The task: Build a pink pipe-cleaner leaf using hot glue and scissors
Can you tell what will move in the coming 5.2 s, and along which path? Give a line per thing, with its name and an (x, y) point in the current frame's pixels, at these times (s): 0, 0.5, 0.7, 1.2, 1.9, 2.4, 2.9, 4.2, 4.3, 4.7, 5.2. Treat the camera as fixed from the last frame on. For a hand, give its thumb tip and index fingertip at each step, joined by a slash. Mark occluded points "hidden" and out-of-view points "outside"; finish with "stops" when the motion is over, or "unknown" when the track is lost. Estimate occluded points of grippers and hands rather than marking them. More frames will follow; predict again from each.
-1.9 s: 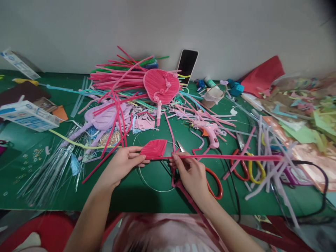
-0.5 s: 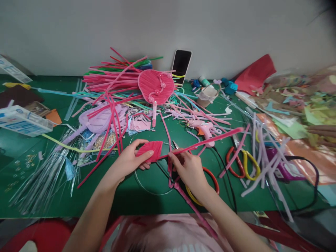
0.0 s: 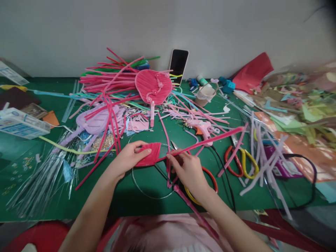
pink pipe-cleaner leaf: (149, 153) (148, 153) (148, 153) (150, 152) (151, 153) (152, 154) (150, 159) (148, 159) (148, 158) (147, 160) (147, 162)
long hot-pink pipe cleaner: (194, 146) (189, 147) (190, 147) (189, 147) (187, 145) (176, 138) (184, 146) (175, 154) stops
left hand: (154, 148)/(152, 147) (145, 143)/(141, 152) (149, 142)/(140, 155) (157, 158)/(153, 144) (158, 162)/(158, 144) (159, 162)/(160, 146) (146, 167)/(152, 144) (137, 166)/(142, 148) (136, 161)/(137, 157) (136, 158)/(134, 162) (134, 157)/(129, 163)
right hand: (169, 155)/(168, 159) (168, 154)/(167, 160) (168, 154)/(167, 160) (169, 155)/(169, 160) (168, 155)/(170, 162) (164, 150)/(171, 158) (167, 156)/(173, 165) (146, 179)/(141, 172) (146, 179)/(140, 171) (148, 176)/(145, 175) (152, 177)/(149, 183)

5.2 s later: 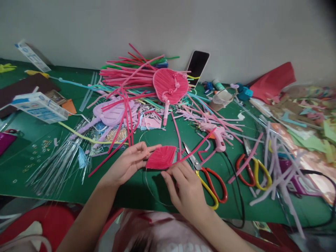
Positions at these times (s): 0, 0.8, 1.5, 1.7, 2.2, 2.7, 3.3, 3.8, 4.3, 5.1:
long hot-pink pipe cleaner: (189, 155) (205, 138) (221, 160) (222, 165) (235, 193) (211, 180) (215, 180) (214, 179) (194, 170) (219, 183)
left hand: (150, 152)/(144, 156) (152, 155)/(153, 150) (156, 160)/(158, 150) (156, 161)/(159, 151) (158, 171)/(162, 152) (158, 170)/(162, 150) (158, 164)/(163, 148) (161, 166)/(165, 152) (160, 165)/(164, 152) (160, 164)/(163, 150)
right hand: (166, 174)/(162, 179) (174, 156)/(178, 156) (179, 166)/(181, 167) (181, 168)/(182, 170) (178, 167)/(177, 167) (160, 165)/(160, 168) (161, 165)/(161, 166) (161, 165)/(161, 167) (187, 153)/(187, 154) (170, 171)/(166, 166)

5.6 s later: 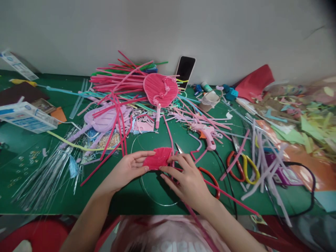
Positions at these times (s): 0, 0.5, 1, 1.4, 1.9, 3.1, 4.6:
pink pipe-cleaner leaf: (158, 159) (158, 158) (159, 158) (158, 158) (158, 160) (161, 160) (164, 164)
long hot-pink pipe cleaner: (212, 185) (213, 186) (212, 183) (212, 184) (211, 185) (224, 172) (215, 128)
left hand: (153, 167)/(156, 154) (152, 167)/(156, 154) (153, 168)/(156, 154) (146, 155)/(151, 155) (155, 155)/(153, 151) (167, 172)/(170, 153) (171, 177)/(168, 164)
right hand: (165, 174)/(160, 168) (170, 167)/(169, 166) (169, 167)/(169, 167) (169, 167)/(168, 167) (168, 168)/(166, 170) (172, 167)/(173, 169) (182, 153)/(180, 156)

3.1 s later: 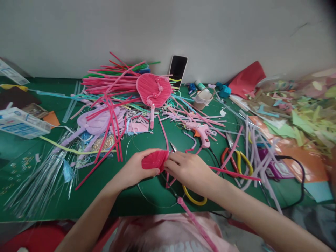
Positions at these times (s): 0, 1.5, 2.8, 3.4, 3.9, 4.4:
pink pipe-cleaner leaf: (155, 160) (158, 164) (160, 170) (163, 169) (160, 165) (163, 157)
long hot-pink pipe cleaner: (216, 169) (206, 126) (176, 172) (182, 170) (175, 162) (168, 155)
left hand: (161, 172)/(164, 152) (165, 177)/(162, 164) (168, 180)/(168, 181) (173, 179)/(171, 174) (174, 170)/(167, 172) (163, 153)/(168, 156)
right hand: (166, 166)/(168, 168) (175, 152)/(173, 155) (177, 177)/(178, 172) (184, 170)/(184, 169) (176, 162)/(178, 163) (170, 153)/(172, 159)

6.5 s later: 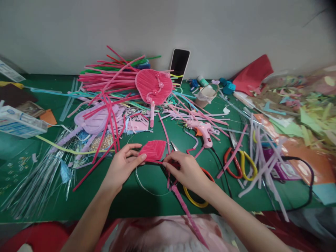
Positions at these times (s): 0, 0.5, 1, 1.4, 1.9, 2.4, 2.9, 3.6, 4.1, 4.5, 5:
long hot-pink pipe cleaner: (158, 162) (159, 162) (160, 160) (161, 160) (162, 161) (161, 161) (160, 155) (168, 147) (173, 146) (173, 148) (179, 153)
left hand: (148, 154)/(143, 147) (157, 157)/(147, 149) (159, 157)/(149, 150) (162, 156)/(152, 149) (163, 157)/(155, 149) (161, 159)/(152, 150) (155, 158)/(146, 145) (160, 158)/(151, 140) (163, 159)/(156, 140) (164, 159)/(157, 140) (162, 168)/(157, 151)
right hand: (165, 163)/(164, 166) (165, 162)/(164, 165) (165, 160)/(164, 163) (164, 160)/(163, 163) (166, 159)/(166, 161) (164, 160)/(165, 159) (164, 152)/(165, 149) (168, 143)/(171, 136) (173, 141)/(174, 139) (174, 141)/(177, 141) (177, 141)/(184, 147)

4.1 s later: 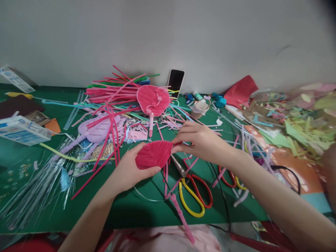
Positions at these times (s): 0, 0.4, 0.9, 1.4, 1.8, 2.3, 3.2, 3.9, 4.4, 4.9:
pink pipe-cleaner leaf: (154, 155) (154, 156) (156, 161) (152, 159) (150, 158) (152, 161) (156, 163) stops
long hot-pink pipe cleaner: (170, 155) (170, 156) (175, 160) (169, 158) (171, 163) (172, 159) (171, 162) hidden hidden hidden
left hand: (161, 166)/(154, 148) (162, 167)/(156, 149) (160, 175)/(156, 159) (158, 170)/(151, 153) (159, 168)/(151, 150) (160, 172)/(153, 153) (163, 175)/(158, 156) (153, 174)/(149, 167) (150, 173)/(144, 159) (153, 173)/(146, 161)
right hand: (170, 150)/(171, 148) (170, 150)/(174, 150) (173, 150)/(179, 155) (170, 141)/(177, 143) (180, 160)/(181, 158) (177, 157)/(176, 151) (173, 151)/(174, 153) stops

